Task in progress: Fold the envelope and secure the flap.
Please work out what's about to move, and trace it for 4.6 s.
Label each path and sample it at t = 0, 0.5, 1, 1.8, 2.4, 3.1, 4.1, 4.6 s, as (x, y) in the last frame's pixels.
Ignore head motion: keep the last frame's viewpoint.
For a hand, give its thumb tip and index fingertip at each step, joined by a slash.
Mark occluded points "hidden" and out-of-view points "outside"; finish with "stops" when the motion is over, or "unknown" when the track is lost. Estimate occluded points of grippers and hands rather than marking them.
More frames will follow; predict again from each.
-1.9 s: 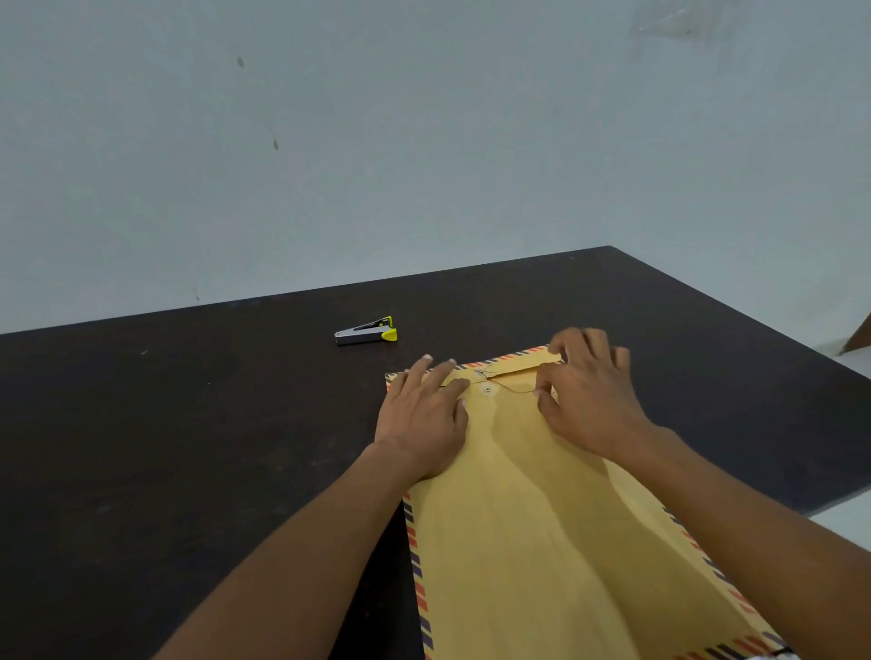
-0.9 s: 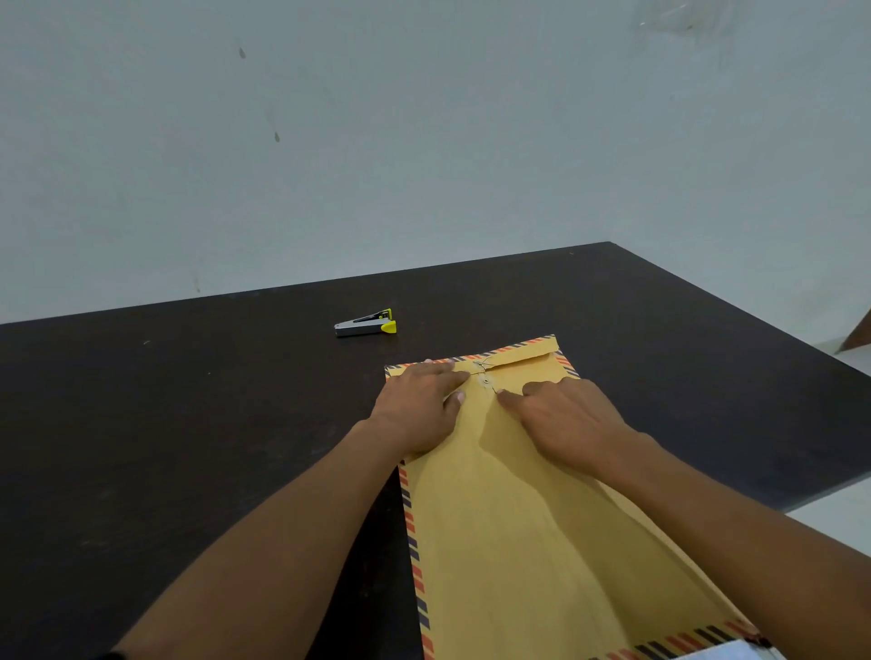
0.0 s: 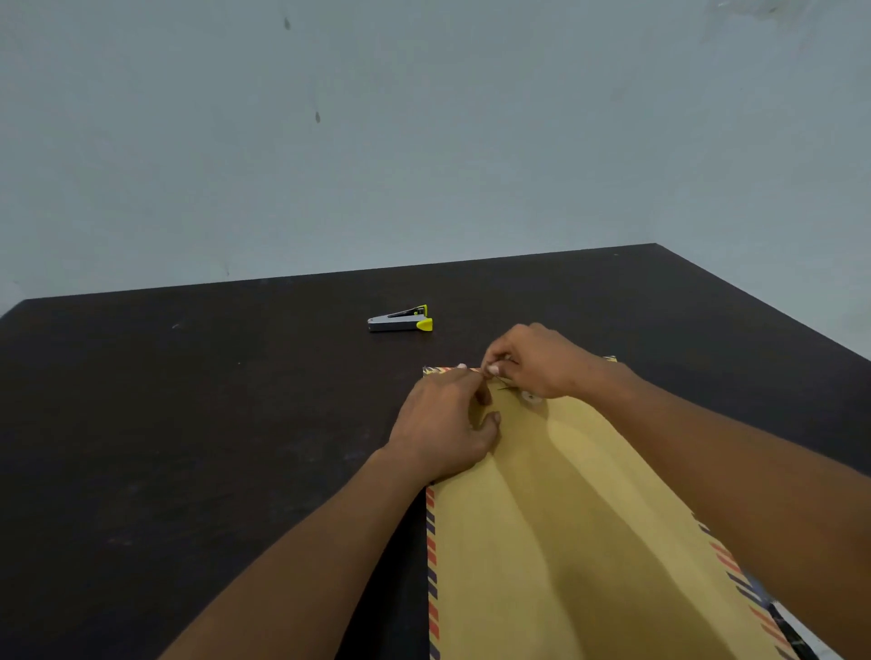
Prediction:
left hand: (496, 418)/(485, 405) (502, 416)/(516, 378) (506, 411)/(521, 375) (503, 415)/(519, 367) (508, 412)/(523, 379) (494, 423)/(489, 418) (497, 416)/(494, 410) (497, 419)/(496, 413)
right hand: (489, 366)/(480, 373) (491, 360)/(502, 356) (500, 353)/(489, 352) (532, 360)/(523, 360) (563, 402)/(553, 402) (512, 383)/(506, 390) (563, 403)/(559, 410) (502, 374)/(500, 382)

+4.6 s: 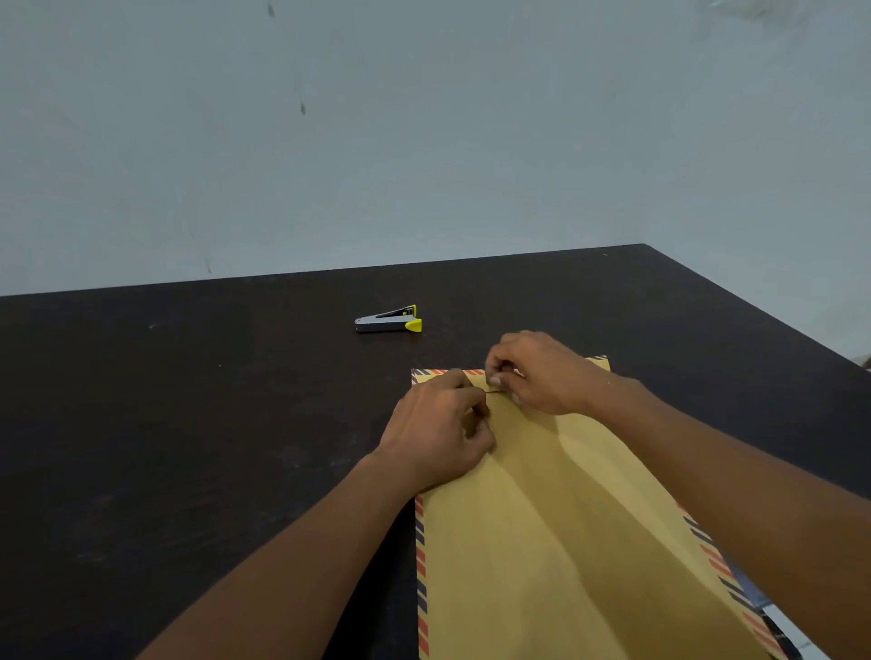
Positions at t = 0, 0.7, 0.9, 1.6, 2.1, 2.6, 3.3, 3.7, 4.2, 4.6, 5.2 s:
yellow airmail envelope with striped border: (551, 506) (549, 503) (551, 505) (548, 504) (552, 515) (547, 499) (589, 473) (709, 340) (623, 452) (588, 452) (600, 426)
left hand: (488, 424)/(486, 417) (486, 420)/(483, 417) (487, 418)/(484, 414) (487, 421)/(483, 415) (484, 400)/(475, 388) (458, 386)/(459, 379) (454, 368)/(455, 369) (522, 249)/(518, 242) (448, 327)/(453, 336) (442, 416)/(440, 399) (516, 440)/(521, 448)
right hand: (492, 377)/(491, 385) (506, 373)/(515, 374) (524, 369)/(528, 374) (502, 370)/(503, 376) (573, 386)/(570, 377) (580, 398)/(579, 385) (620, 403)/(613, 383) (672, 197)/(647, 190) (477, 404)/(504, 382) (528, 470)/(525, 421) (572, 421)/(588, 417)

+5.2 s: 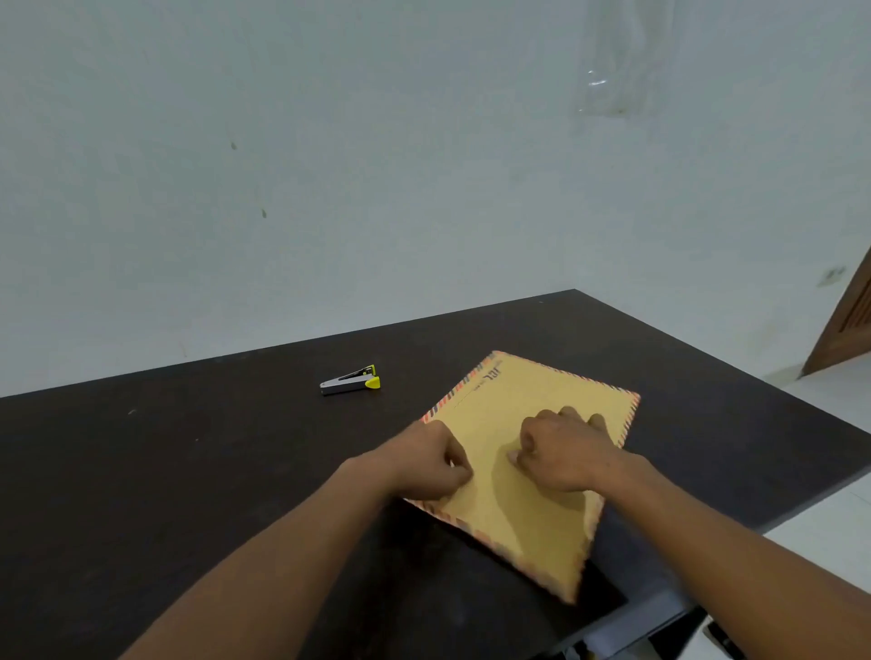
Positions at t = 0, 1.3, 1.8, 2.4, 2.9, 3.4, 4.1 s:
yellow airmail envelope with striped border: (528, 449) (499, 393) (464, 345) (447, 337) (446, 338) (422, 344) (422, 344)
gray and yellow stapler: (351, 381) (351, 381) (351, 381) (351, 381) (332, 377) (314, 373) (300, 373)
left hand: (460, 471)/(468, 478) (473, 447)/(453, 420) (454, 391)/(434, 374) (436, 381)/(416, 364) (370, 382)/(367, 363) (318, 390)/(324, 374) (316, 387)/(315, 363)
right hand: (508, 449)/(524, 444) (523, 414)/(519, 403) (489, 368)/(483, 357) (469, 360)/(465, 348) (420, 365)/(416, 350) (377, 384)/(374, 375) (368, 384)/(365, 373)

